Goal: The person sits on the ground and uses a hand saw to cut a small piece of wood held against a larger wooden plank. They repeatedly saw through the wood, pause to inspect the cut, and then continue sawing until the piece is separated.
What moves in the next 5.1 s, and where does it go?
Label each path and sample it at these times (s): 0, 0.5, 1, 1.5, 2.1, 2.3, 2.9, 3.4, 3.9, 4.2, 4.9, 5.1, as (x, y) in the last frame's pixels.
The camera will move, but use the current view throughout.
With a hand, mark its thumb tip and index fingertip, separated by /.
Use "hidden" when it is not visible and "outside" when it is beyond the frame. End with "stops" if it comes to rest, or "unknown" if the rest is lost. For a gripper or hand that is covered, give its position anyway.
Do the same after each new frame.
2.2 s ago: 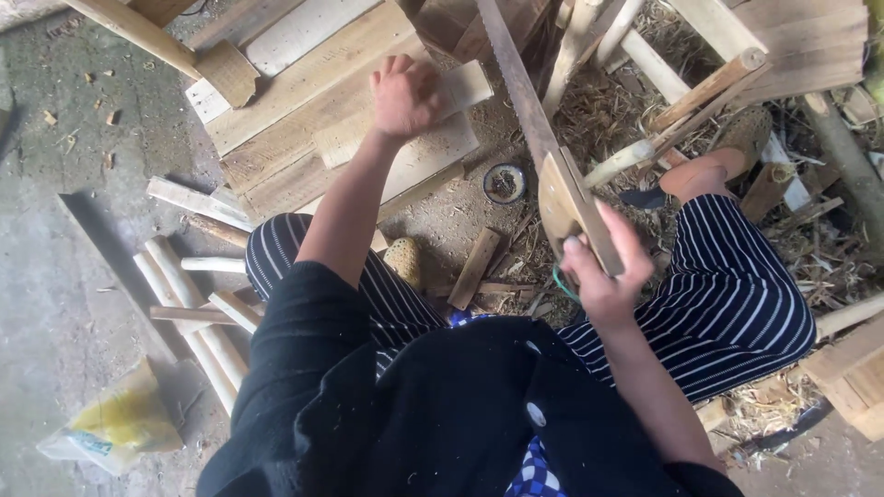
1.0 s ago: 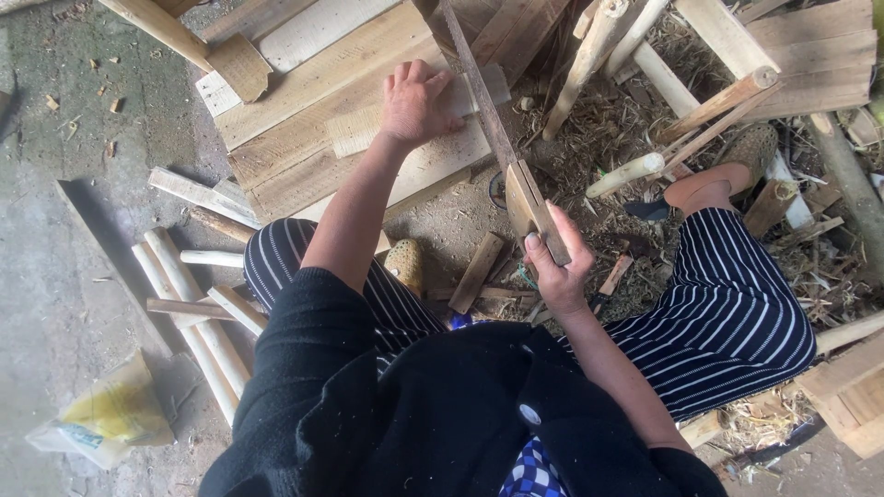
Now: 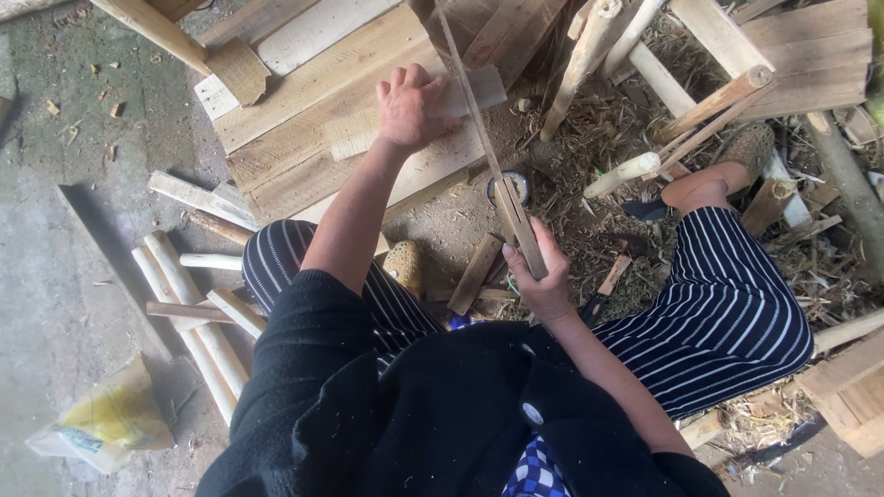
hand saw with wooden handle: (489, 152) (520, 214) (474, 104) (528, 225) (479, 100) (502, 161) (475, 93) (526, 228) (512, 142) (613, 254) (576, 269) (579, 270)
small flat wooden slat: (414, 113) (421, 111) (417, 113) (423, 114) (420, 110) (421, 112) (422, 112) (424, 111) (419, 112) (420, 111) (499, 136) (518, 156)
left hand: (449, 119)/(448, 75) (437, 113)/(451, 83) (454, 122)/(447, 74) (449, 116)/(452, 80) (447, 116)/(448, 79) (455, 120)/(448, 78) (450, 121)/(448, 80) (451, 116)/(448, 79) (455, 117)/(443, 77) (459, 117)/(443, 67) (523, 115)/(539, 120) (543, 122)/(570, 141)
right hand: (507, 251)/(529, 217) (558, 325)/(576, 292) (488, 180)/(511, 148) (582, 340)/(575, 311) (501, 187)/(522, 158) (522, 255)/(535, 225) (498, 166)/(505, 153) (558, 339)/(570, 311) (543, 229)/(561, 195) (682, 388)/(701, 340) (559, 344)/(563, 314) (562, 345)/(562, 321)

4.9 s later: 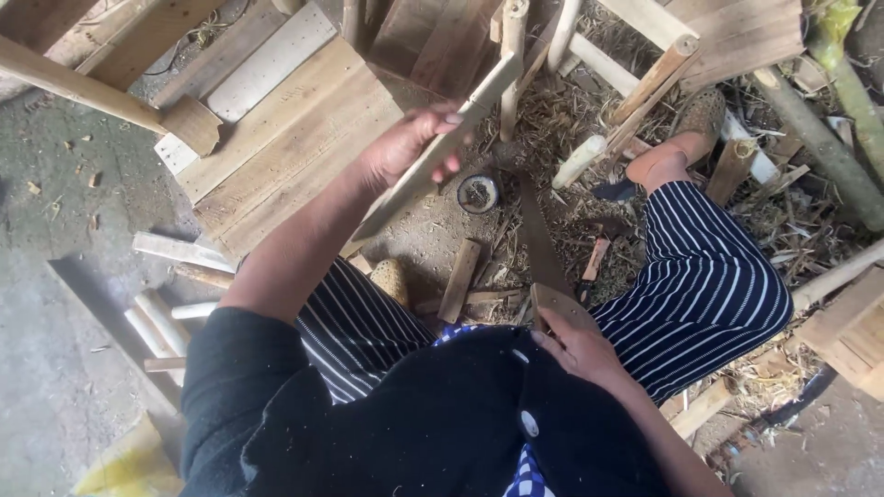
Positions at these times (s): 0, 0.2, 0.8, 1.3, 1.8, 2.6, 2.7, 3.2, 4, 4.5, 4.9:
hand saw with wooden handle: (543, 262) (544, 263) (541, 264) (541, 264) (540, 264) (552, 253) (565, 255) (568, 256) (591, 263) (516, 152) (446, 140)
small flat wooden slat: (437, 149) (455, 165) (476, 191) (468, 175) (440, 163) (429, 151) (412, 126) (361, 136) stops
left hand: (453, 126)/(472, 127) (469, 130)/(504, 143) (483, 170)/(518, 176) (495, 152)/(500, 158) (462, 125)/(486, 143) (452, 109)/(457, 121) (431, 88)/(427, 84) (384, 105)/(384, 90) (408, 139)/(386, 102) (397, 120)/(385, 97) (379, 125)/(372, 112)
right hand: (537, 338)/(539, 308) (538, 338)/(537, 316) (547, 160)/(559, 131) (543, 129)/(544, 111) (546, 336)/(532, 303) (561, 353)/(568, 291) (570, 341)/(596, 274) (583, 320)/(599, 288) (649, 360)/(656, 318) (564, 253)/(562, 249) (505, 224)/(515, 193)

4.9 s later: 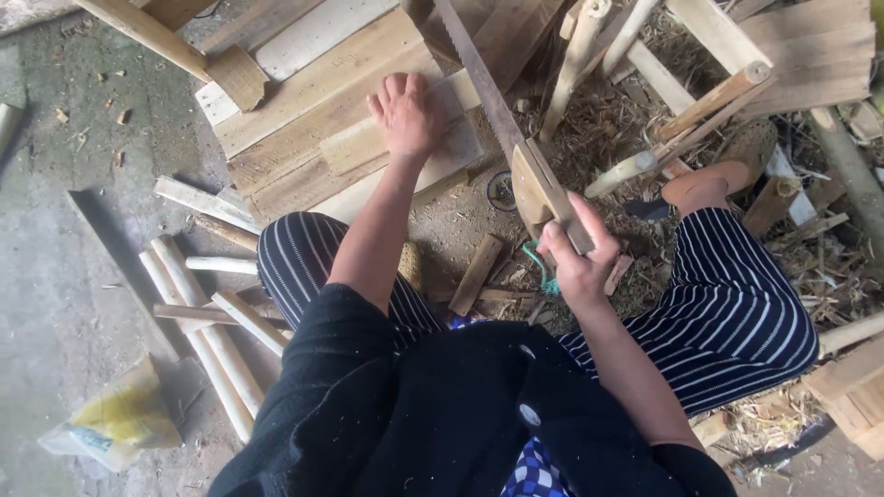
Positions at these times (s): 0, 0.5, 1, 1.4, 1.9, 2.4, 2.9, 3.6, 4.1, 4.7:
hand saw with wooden handle: (508, 131) (487, 132) (488, 135) (486, 136) (485, 137) (482, 139) (481, 142) (485, 145) stops
left hand: (428, 104)/(423, 89) (433, 96)/(421, 86) (435, 96)/(421, 86) (434, 98)/(421, 87) (435, 100)/(421, 88) (436, 99)/(421, 86) (430, 76)/(419, 80) (435, 71)/(414, 48) stops
right hand: (550, 227)/(566, 196) (527, 220)/(540, 192) (526, 224)/(539, 195) (523, 225)/(536, 197) (521, 226)/(535, 197) (511, 230)/(527, 202) stops

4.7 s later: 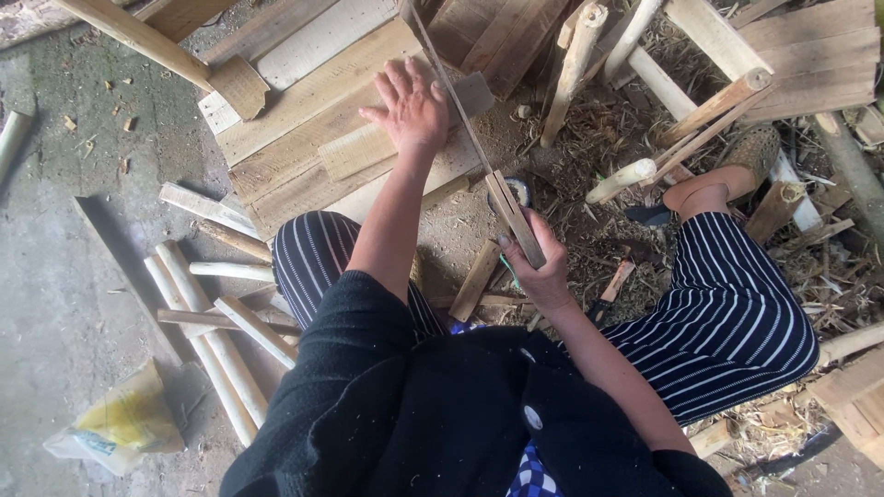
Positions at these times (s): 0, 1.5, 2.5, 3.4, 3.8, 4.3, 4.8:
hand saw with wooden handle: (482, 155) (467, 118) (516, 218) (607, 202) (583, 264) stops
small flat wooden slat: (406, 128) (407, 128) (406, 127) (408, 128) (414, 120) (494, 152) (505, 166)
left hand: (431, 82)/(406, 56) (434, 86)/(409, 58) (436, 86)/(413, 57) (451, 113)/(438, 83) (460, 119)/(444, 71) (513, 149)/(533, 115) (511, 140)/(545, 140)
right hand: (502, 240)/(517, 210) (491, 205)/(506, 178) (554, 324)/(572, 295) (651, 304)/(649, 300) (625, 359)/(636, 326) (609, 327)/(615, 309) (607, 326)/(614, 306)

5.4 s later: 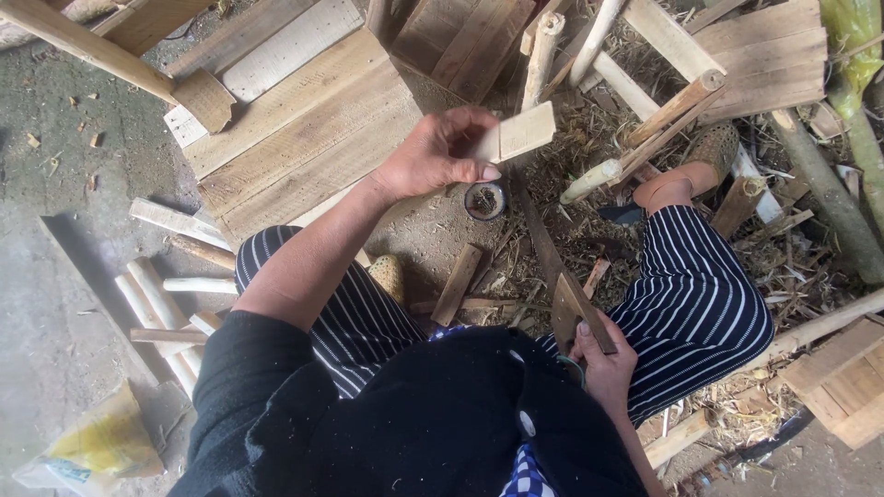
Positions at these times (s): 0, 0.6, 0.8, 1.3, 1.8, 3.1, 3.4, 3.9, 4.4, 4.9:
hand saw with wooden handle: (552, 260) (533, 190) (484, 155) (452, 145) (448, 153) (433, 114) (432, 114) (495, 232) (429, 114) (429, 112)
small flat wooden slat: (470, 149) (379, 117) (376, 118) (377, 121) stops
left hand: (485, 178)/(500, 139) (429, 122)/(412, 79) (414, 107)/(403, 79) (393, 85)/(385, 88) (394, 84)/(392, 81) (395, 89)/(391, 85) (397, 79)/(395, 87) (401, 83)/(397, 87) (398, 90)/(397, 91) (400, 91)/(398, 90)
right hand: (582, 326)/(587, 305) (569, 297)/(587, 263) (523, 255)/(536, 218) (486, 233)/(501, 201) (468, 236)/(479, 207) (454, 192)/(465, 175) (454, 192)/(467, 171) (525, 326)/(540, 292) (453, 192)/(469, 167) (448, 193)/(456, 185)

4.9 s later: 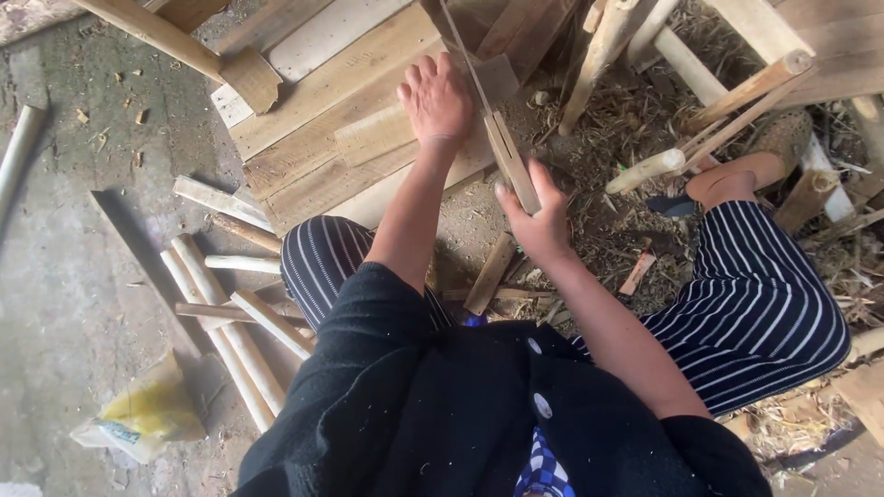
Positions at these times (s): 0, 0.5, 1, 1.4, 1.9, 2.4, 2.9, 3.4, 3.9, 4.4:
hand saw with wooden handle: (483, 99) (551, 242) (488, 106) (605, 136) (631, 208) (586, 175) (508, 143) (502, 149) (502, 155) (507, 163)
left hand: (450, 75)/(446, 74) (448, 70)/(444, 63) (446, 75)/(446, 72) (447, 64)/(443, 69) (443, 94)/(446, 89) (470, 124)/(443, 64) (462, 111)/(445, 68) (466, 112)/(446, 69) (442, 64)/(436, 76) (449, 61)/(426, 36)
right hand: (499, 187)/(508, 178) (585, 350)/(599, 316) (515, 189)/(534, 162) (629, 244)/(639, 212) (661, 319)/(685, 280) (619, 283)/(632, 246) (541, 240)/(559, 206) (529, 244)/(548, 210) (519, 245)/(536, 212) (524, 250)/(536, 219)

